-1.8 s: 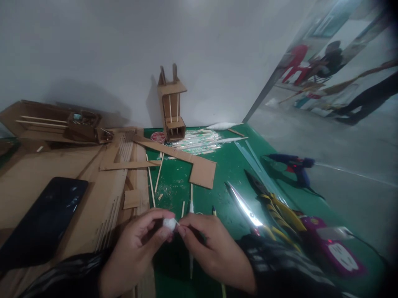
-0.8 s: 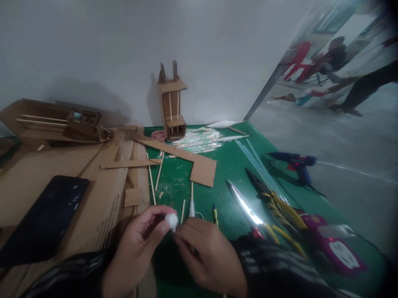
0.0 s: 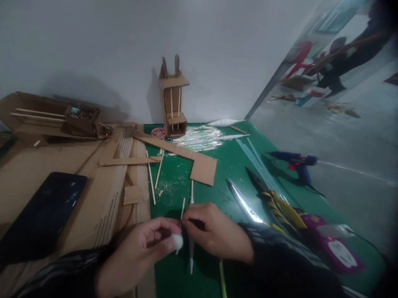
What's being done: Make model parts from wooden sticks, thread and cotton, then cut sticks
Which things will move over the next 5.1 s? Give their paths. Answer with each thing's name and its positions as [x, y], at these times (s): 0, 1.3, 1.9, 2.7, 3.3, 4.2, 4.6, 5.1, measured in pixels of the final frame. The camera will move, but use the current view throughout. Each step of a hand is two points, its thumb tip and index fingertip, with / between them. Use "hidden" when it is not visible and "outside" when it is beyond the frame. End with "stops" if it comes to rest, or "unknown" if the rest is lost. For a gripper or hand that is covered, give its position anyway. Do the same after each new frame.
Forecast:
small white ball of thread: [177, 242] [170, 227] [171, 222] [178, 240] [174, 225] [177, 236] [177, 236] [174, 224]
left hand: [177, 237]/[179, 233] [171, 226]/[171, 221] [171, 219]/[169, 216] [179, 237]/[179, 233] [178, 227]/[175, 218] [178, 237]/[177, 230] [181, 236]/[179, 230] [176, 222]/[177, 213]
right hand: [186, 222]/[185, 234] [181, 225]/[183, 239] [178, 247]/[185, 260] [184, 220]/[183, 230] [183, 233]/[182, 246] [182, 227]/[183, 239] [185, 221]/[185, 232] [181, 242]/[184, 255]

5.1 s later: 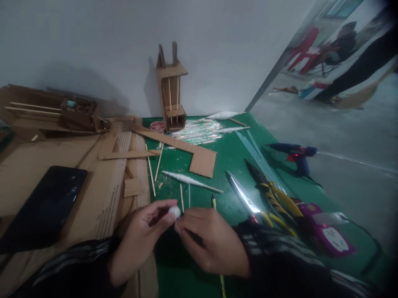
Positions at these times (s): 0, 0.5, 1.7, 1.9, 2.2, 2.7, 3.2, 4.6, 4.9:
small white ball of thread: [174, 214] [176, 224] [173, 217] [178, 228] [178, 226] [173, 214] [177, 231] [176, 232] hidden
stick wound with white thread: [188, 180] [188, 180] [188, 180] [188, 180] [188, 180] [188, 180] [188, 180] [188, 180] [198, 183]
left hand: [176, 211]/[177, 203] [176, 224]/[177, 218] [170, 216]/[172, 207] [176, 227]/[176, 219] [180, 226]/[178, 222] [173, 213]/[176, 206] [178, 227]/[177, 225] [179, 229]/[177, 228] unknown
right hand: [180, 230]/[183, 242] [183, 217]/[183, 228] [180, 223]/[180, 235] [182, 212]/[182, 223] [184, 212]/[184, 223] [178, 234]/[181, 247] [184, 210]/[184, 222] [184, 212]/[183, 220] [201, 197]/[198, 189]

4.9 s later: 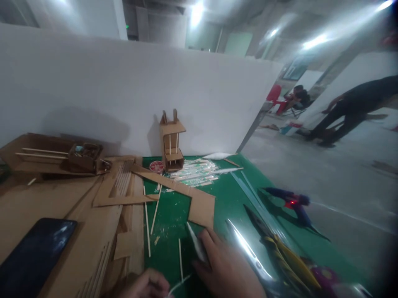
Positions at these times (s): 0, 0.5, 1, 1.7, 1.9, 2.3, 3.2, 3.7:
small white ball of thread: hidden hidden hidden outside outside [178, 290] outside outside
stick wound with white thread: [198, 247] [208, 242] [222, 231] [206, 251] stops
right hand: [201, 259]/[197, 248] [222, 249]/[204, 242] [224, 229]/[216, 228] outside/[171, 288] outside/[165, 294] outside/[177, 284] outside outside

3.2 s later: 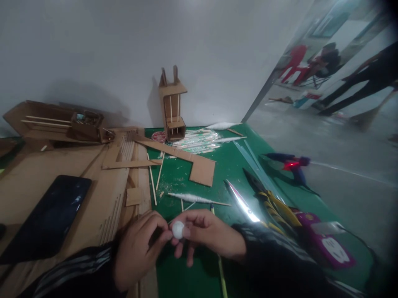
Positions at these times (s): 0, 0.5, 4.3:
small white ball of thread: [178, 229] [178, 236] [230, 166]
left hand: [170, 229]/[165, 238] [171, 241]/[171, 249] unknown
right hand: [182, 230]/[172, 233] [181, 234]/[174, 244] [232, 179]/[231, 172]

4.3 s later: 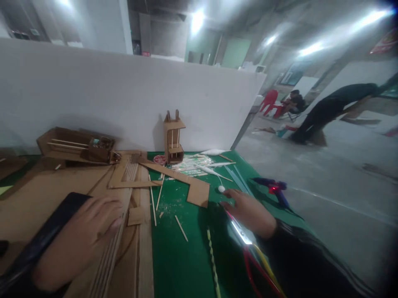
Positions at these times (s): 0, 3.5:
cardboard tower model with stick bars: [174, 139] [198, 233]
right hand: [223, 200]/[222, 194] [180, 264]/[189, 227]

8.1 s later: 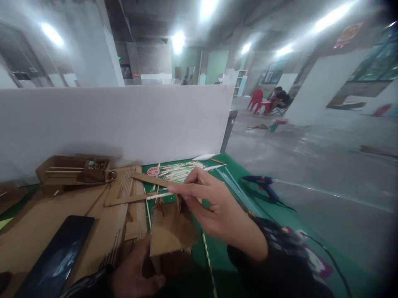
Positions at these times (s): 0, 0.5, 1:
short wooden stick: [159, 195] [162, 196] [194, 177]
left hand: [164, 276]/[169, 229] [163, 278]/[170, 241] [160, 273]/[161, 231]
right hand: [187, 191]/[167, 190] [188, 195]/[179, 197] [210, 187]/[203, 183]

